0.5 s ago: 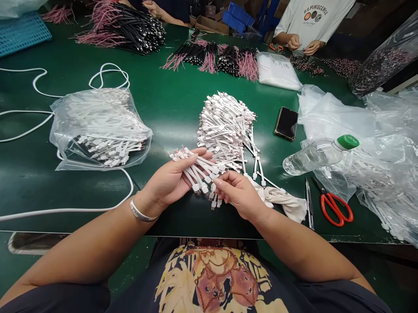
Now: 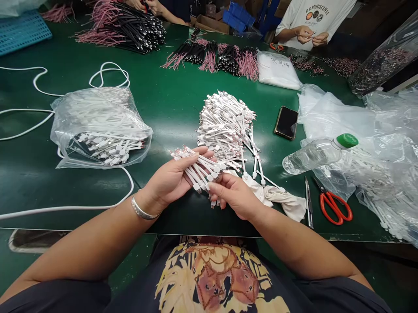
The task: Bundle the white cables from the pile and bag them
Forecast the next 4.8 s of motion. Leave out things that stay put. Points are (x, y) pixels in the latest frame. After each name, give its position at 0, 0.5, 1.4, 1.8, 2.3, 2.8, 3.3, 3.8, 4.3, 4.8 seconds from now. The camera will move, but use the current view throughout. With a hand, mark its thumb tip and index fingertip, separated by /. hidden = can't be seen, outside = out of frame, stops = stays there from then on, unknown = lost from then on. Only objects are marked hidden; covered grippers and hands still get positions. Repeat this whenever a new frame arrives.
bunch of short white cables: (199, 169) (200, 168) (202, 168) (199, 168) (198, 169) (199, 170) (200, 172) (202, 173) (201, 169) (218, 177)
left hand: (199, 155)/(207, 149) (200, 156)/(208, 149) (202, 155)/(211, 148) (199, 154)/(208, 146) (198, 154)/(207, 148) (198, 154)/(208, 148) (199, 155)/(208, 148) (200, 157)/(209, 151) (205, 164)/(218, 154) (225, 237)/(244, 178)
right hand: (209, 184)/(209, 186) (202, 191)/(201, 194) (198, 195)/(199, 196) (207, 186)/(208, 193) (210, 184)/(203, 196) (206, 188)/(201, 200) (218, 175)/(214, 180) (228, 166)/(223, 174) (230, 175)/(208, 210) (209, 211)/(199, 197)

